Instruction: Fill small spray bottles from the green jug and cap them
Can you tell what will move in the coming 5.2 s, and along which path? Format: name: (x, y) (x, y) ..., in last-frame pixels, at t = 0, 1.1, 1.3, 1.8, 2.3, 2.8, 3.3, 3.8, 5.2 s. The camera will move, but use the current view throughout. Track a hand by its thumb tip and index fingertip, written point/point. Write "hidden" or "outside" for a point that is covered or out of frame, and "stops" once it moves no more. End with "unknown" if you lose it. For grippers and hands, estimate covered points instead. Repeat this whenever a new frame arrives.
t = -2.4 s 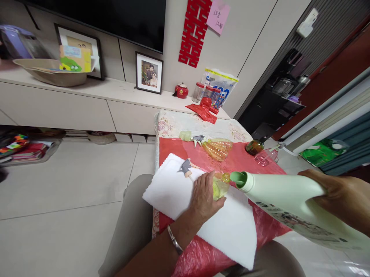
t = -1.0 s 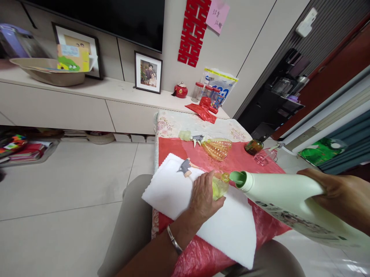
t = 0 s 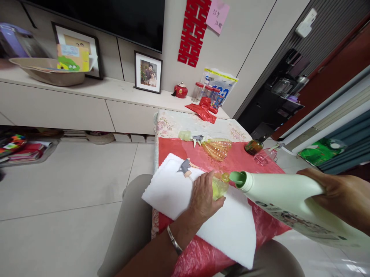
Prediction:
pale green detergent jug: (301, 209) (301, 209) (301, 210) (301, 209) (300, 209) (297, 202) (279, 178) hidden (261, 172)
small round yellow bottle: (219, 186) (219, 186) (219, 186) (219, 186) (219, 186) (218, 185) (218, 186) (217, 185) (192, 183)
left hand: (220, 197)/(215, 172) (220, 197)/(215, 172) (220, 197)/(215, 173) (220, 197)/(216, 172) (220, 196)/(215, 172) (220, 196)/(213, 170) (218, 195)/(215, 173) (219, 192)/(213, 170) (202, 188)/(186, 164)
right hand: (315, 199)/(298, 186) (316, 199)/(297, 186) (315, 199)/(297, 186) (316, 199)/(297, 186) (314, 201)/(297, 188) (313, 195)/(300, 180) (302, 181)/(303, 183) unknown

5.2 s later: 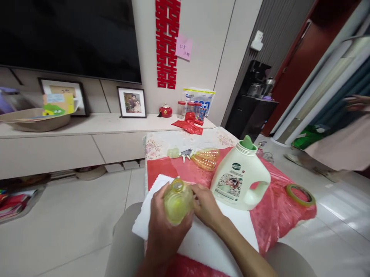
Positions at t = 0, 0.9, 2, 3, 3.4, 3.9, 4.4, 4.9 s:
small round yellow bottle: (177, 202) hidden (205, 211) stops
grey spray head with pink nozzle: hidden (206, 168) (237, 165) (219, 183) (218, 186) (217, 188) (216, 187) (212, 189)
right hand: (190, 197)/(184, 192) (206, 180)/(202, 166) (233, 182)/(237, 170) (215, 196)/(215, 183) (216, 201)/(216, 187) (215, 202)/(214, 189) (213, 201)/(213, 188) (212, 202)/(212, 191)

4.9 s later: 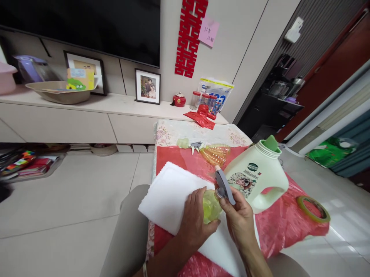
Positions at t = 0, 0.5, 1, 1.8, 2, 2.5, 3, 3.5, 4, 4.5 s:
left hand: (212, 219)/(207, 189) (209, 219)/(205, 189) (221, 202)/(222, 191) (217, 199)/(220, 191) (215, 199)/(219, 191) (218, 197)/(217, 192) (216, 197)/(219, 192) (218, 196)/(218, 192) (217, 200)/(217, 193) (216, 198)/(216, 194)
right hand: (221, 198)/(222, 187) (220, 197)/(222, 188) (217, 201)/(221, 192) (222, 200)/(219, 188) (221, 201)/(219, 188) (221, 202)/(220, 190) (219, 202)/(218, 190) (219, 202)/(217, 190) (215, 202)/(216, 196) (210, 205)/(212, 195)

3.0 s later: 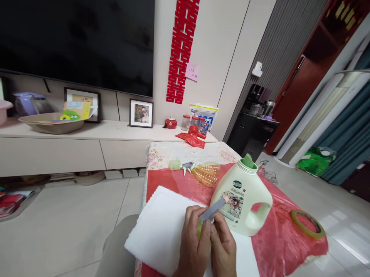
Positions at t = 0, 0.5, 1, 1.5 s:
right hand: (211, 226)/(210, 212) (211, 226)/(208, 212) (207, 226)/(208, 220) (202, 230)/(203, 219)

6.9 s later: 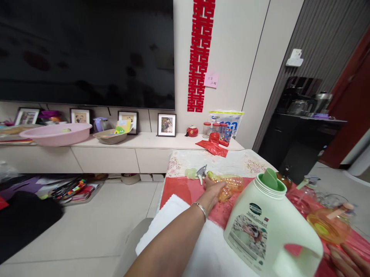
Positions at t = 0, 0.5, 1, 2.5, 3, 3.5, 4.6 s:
pale green detergent jug: (269, 231) (269, 231) (269, 231) (269, 231) (269, 231) (263, 224) (342, 264)
ribbed yellow cone-shaped bottle: (220, 189) (213, 201) (201, 223) outside (214, 269) (220, 269) (222, 268)
grey spray head with white trigger: (202, 172) (198, 174) (193, 177) (176, 224) stops

